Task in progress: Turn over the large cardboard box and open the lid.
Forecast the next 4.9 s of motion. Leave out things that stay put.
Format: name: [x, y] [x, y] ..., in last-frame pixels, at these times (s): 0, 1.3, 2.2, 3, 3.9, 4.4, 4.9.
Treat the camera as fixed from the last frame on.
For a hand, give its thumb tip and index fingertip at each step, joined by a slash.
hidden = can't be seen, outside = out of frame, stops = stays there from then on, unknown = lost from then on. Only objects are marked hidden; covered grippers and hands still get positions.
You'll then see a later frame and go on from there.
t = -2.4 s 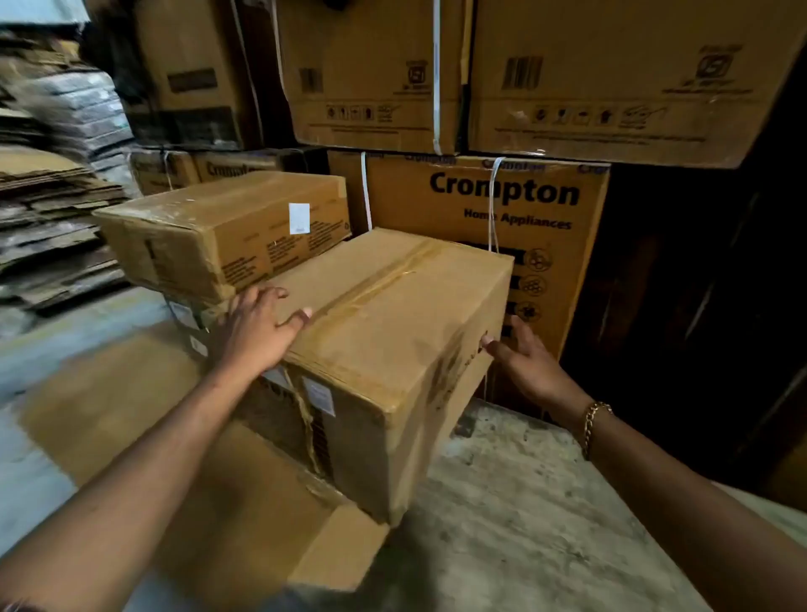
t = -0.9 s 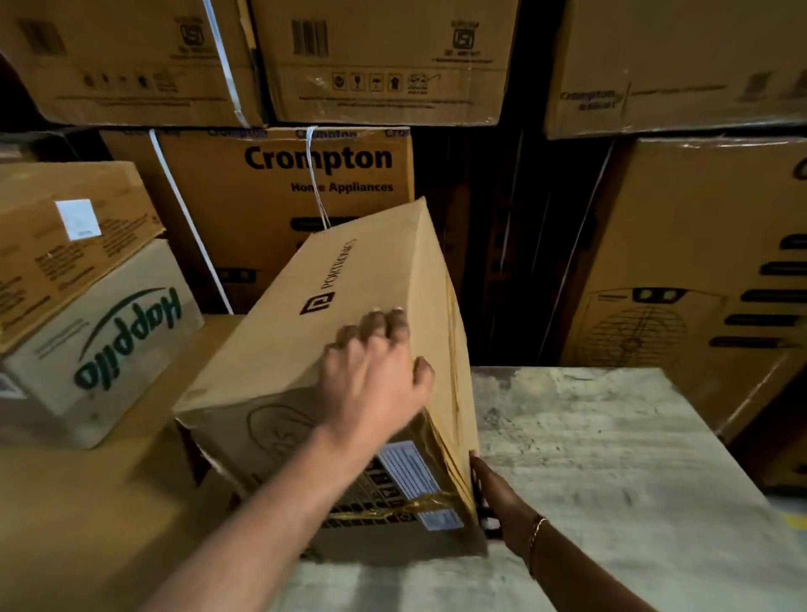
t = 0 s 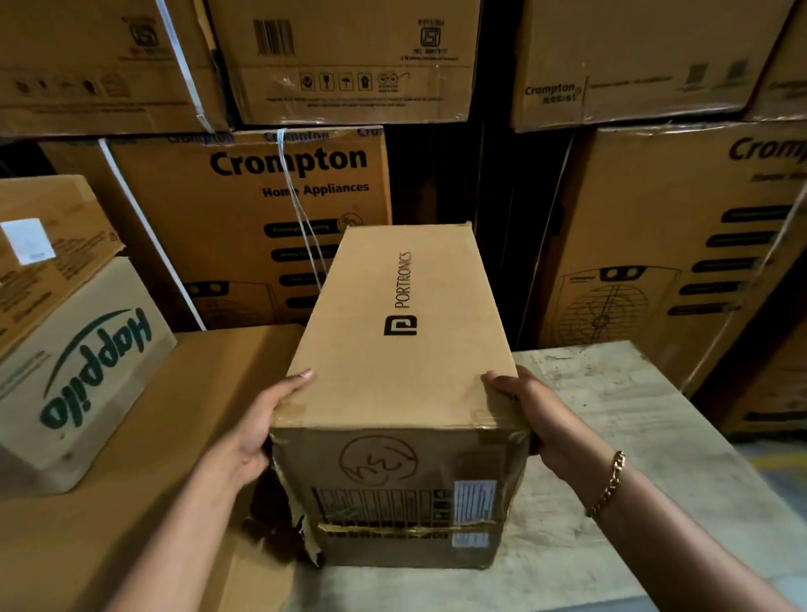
large Portronics cardboard box: [398, 379] [588, 399] [627, 393] [669, 405] [743, 417] [710, 407] [678, 390]
left hand: [321, 377]/[326, 393] [751, 439]/[688, 388] [531, 396]/[480, 381] [610, 414]/[554, 418] [693, 432]/[611, 435] [644, 381]/[580, 368] [577, 344]/[542, 323]
right hand: [487, 377]/[484, 373] [771, 408]/[735, 430] outside outside outside [794, 384]/[771, 370] [693, 291]/[702, 259]

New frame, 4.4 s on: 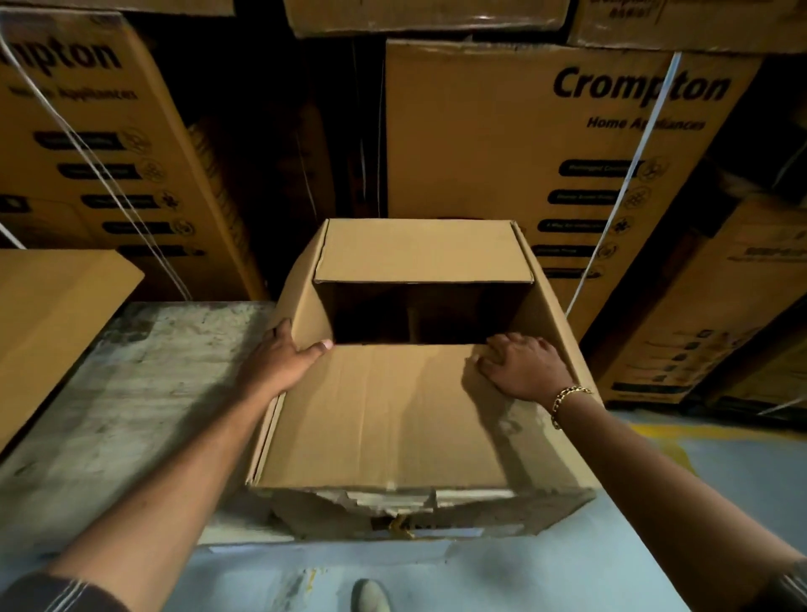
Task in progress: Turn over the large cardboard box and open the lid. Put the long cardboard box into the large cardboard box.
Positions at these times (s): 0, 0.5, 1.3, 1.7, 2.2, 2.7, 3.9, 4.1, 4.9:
large Portronics cardboard box: [416, 372] [439, 387] [436, 367] [428, 348] [418, 364] [416, 358] [438, 340] stops
left hand: [328, 340]/[287, 320] [329, 296]/[303, 271] [337, 293]/[313, 262] [384, 303]/[351, 327] outside/[379, 548] [343, 517]/[306, 474] [238, 542]/[204, 454] [75, 563]/[43, 480] outside
right hand: [477, 357]/[489, 341] [457, 250]/[482, 214] [444, 293]/[453, 309] [481, 264]/[486, 294] [554, 572]/[524, 481] [517, 516]/[523, 485] [433, 481]/[452, 421] [302, 467]/[313, 405] outside

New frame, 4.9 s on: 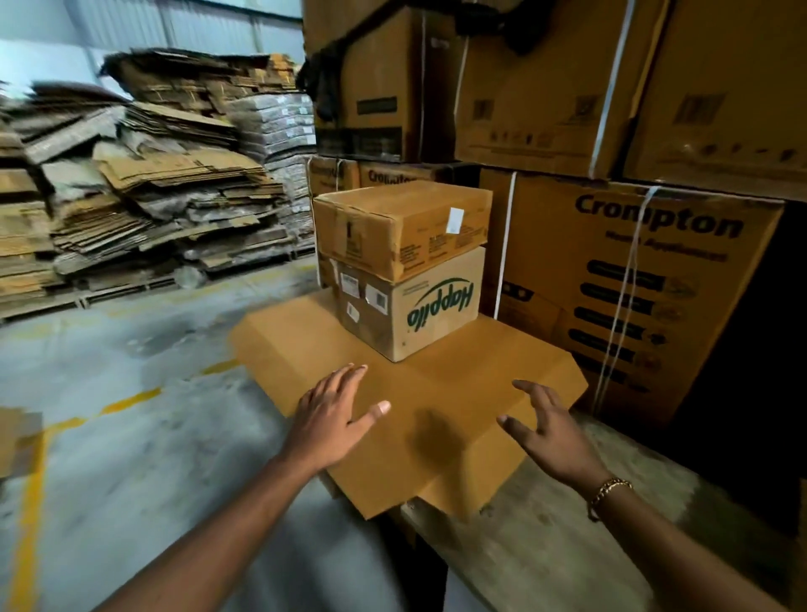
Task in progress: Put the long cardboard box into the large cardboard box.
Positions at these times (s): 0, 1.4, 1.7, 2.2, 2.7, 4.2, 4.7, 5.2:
long orange-brown cardboard box: [403, 227] [380, 221] [401, 225] [486, 300] [542, 420] [637, 481] [615, 516] [613, 515]
left hand: [383, 402]/[363, 364] [336, 192]/[336, 200] [353, 187]/[355, 195] [454, 230]/[452, 231] [550, 413]/[555, 374] [651, 490]/[636, 463] [581, 518]/[566, 482] [540, 486]/[518, 480]
right hand: [499, 415]/[512, 383] [405, 217]/[412, 230] [431, 230]/[434, 241] [516, 370]/[511, 377] [576, 525]/[559, 537] outside/[713, 595] outside [652, 589]/outside

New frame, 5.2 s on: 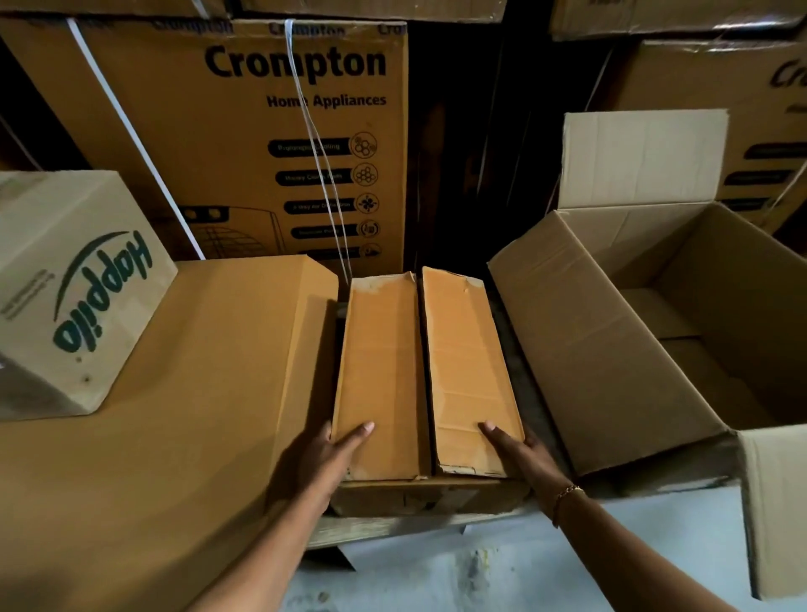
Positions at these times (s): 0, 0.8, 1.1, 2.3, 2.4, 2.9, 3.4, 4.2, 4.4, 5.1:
long orange-brown cardboard box: [426, 385] [686, 121] outside [806, 280] [796, 290] [724, 344] [728, 343] [758, 329] [734, 330] [784, 332]
left hand: [372, 422]/[345, 425] [559, 226]/[521, 220] outside/[725, 198] [755, 317]/[701, 312] [746, 321]/[677, 316] [705, 411]/[652, 374] [746, 384]/[694, 335] [670, 334]/[644, 307] [681, 330]/[652, 302] [698, 333]/[656, 306]
right hand: [486, 429]/[500, 427] [782, 256]/[796, 226] outside outside outside [806, 391]/[789, 383] [761, 348]/[750, 313] outside [782, 330]/[762, 295] outside

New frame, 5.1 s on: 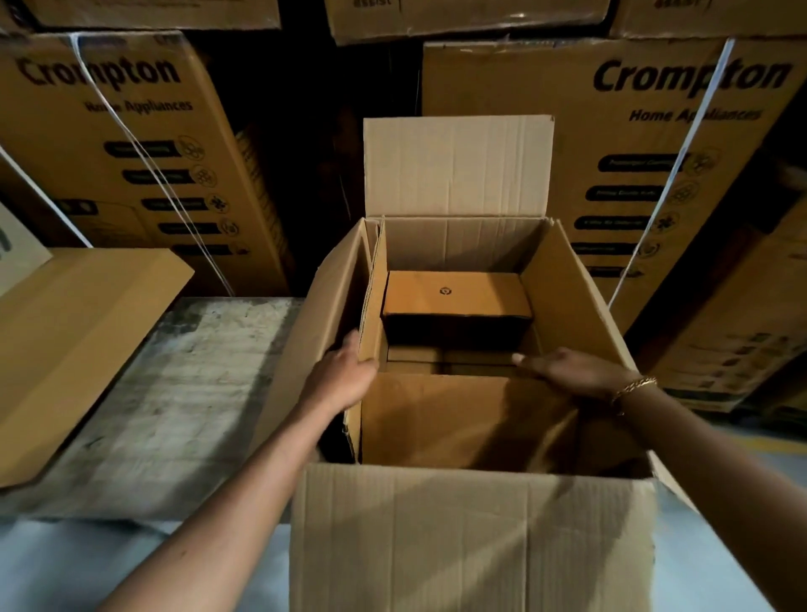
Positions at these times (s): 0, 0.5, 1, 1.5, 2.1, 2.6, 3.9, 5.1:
left hand: [372, 357]/[352, 324] [377, 376]/[362, 345] [387, 383]/[361, 348] [395, 339]/[373, 310] [393, 289]/[387, 280] [380, 287]/[371, 281] [387, 285]/[371, 273] [384, 312]/[362, 276]
right hand: [513, 357]/[522, 394] [522, 437]/[519, 448] [518, 386]/[523, 385] [478, 352]/[478, 324] [483, 305]/[483, 293] [490, 235]/[496, 228] [505, 238]/[517, 206] [462, 438]/[465, 441]

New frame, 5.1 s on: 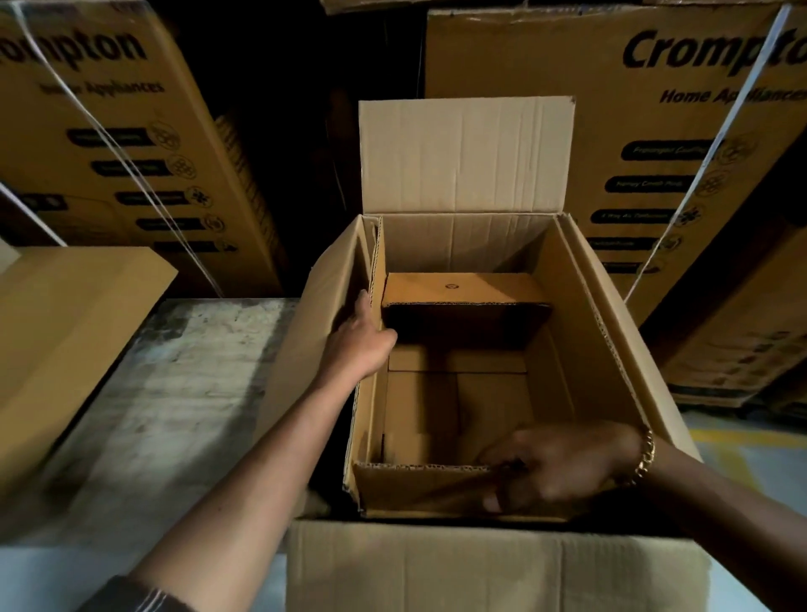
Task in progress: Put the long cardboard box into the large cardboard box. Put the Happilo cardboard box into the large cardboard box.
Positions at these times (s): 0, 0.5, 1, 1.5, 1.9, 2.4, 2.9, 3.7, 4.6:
long orange-brown cardboard box: [467, 379] [474, 388] [470, 380] [475, 378] [475, 373] [472, 367] [474, 369] [466, 348] [466, 348]
left hand: [388, 329]/[361, 287] [386, 359]/[362, 318] [393, 345]/[363, 307] [387, 293]/[372, 271] [386, 280]/[375, 263] [381, 282]/[373, 256] [399, 269]/[370, 248] [429, 354]/[386, 294] outside
right hand: [486, 496]/[487, 493] [491, 521]/[472, 515] [483, 434]/[471, 427] [483, 308]/[483, 294] [500, 233]/[518, 226] [506, 222]/[527, 213] [524, 233]/[541, 202] [554, 364]/[571, 301] outside/[30, 243]

